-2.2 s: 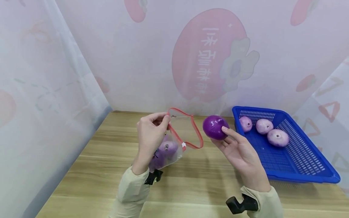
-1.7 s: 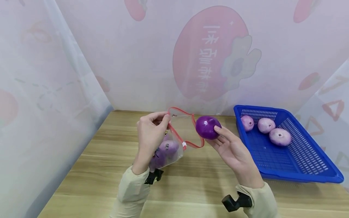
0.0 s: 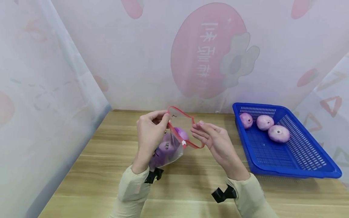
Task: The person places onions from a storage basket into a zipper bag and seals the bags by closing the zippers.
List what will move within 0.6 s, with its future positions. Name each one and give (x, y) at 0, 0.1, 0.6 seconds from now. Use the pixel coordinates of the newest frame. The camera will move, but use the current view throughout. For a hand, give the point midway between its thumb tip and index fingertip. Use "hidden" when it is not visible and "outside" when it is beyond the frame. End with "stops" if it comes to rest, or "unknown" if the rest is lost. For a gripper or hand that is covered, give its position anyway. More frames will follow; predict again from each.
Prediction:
clear zipper bag with red trim: (173, 138) (173, 138) (167, 134)
left hand: (165, 114) (164, 114) (155, 110)
right hand: (193, 124) (194, 123) (231, 117)

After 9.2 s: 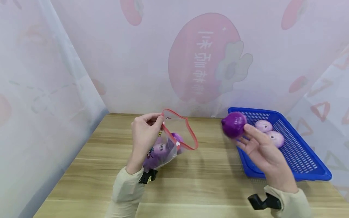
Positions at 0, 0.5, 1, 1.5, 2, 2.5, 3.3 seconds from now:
clear zipper bag with red trim: (168, 140) (169, 140) (169, 139) (169, 140) (170, 141) (169, 141) (163, 135)
purple onion with pointed tip: (234, 125) (221, 132) (209, 134) (194, 130) (175, 132) (165, 145) hidden
left hand: (159, 116) (159, 116) (160, 116) (160, 117) (162, 116) (160, 117) (150, 110)
right hand: (236, 123) (222, 130) (211, 132) (197, 128) (185, 129) (185, 128) (258, 119)

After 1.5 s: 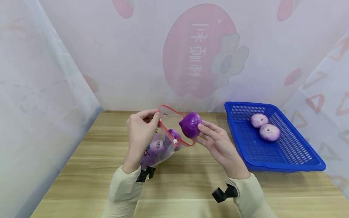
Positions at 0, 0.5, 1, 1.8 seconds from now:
clear zipper bag with red trim: (166, 137) (166, 137) (165, 138) (159, 132)
purple onion with pointed tip: (191, 125) (171, 128) (161, 142) hidden
left hand: (156, 113) (157, 113) (156, 113) (145, 106)
right hand: (194, 124) (181, 125) (181, 124) (254, 113)

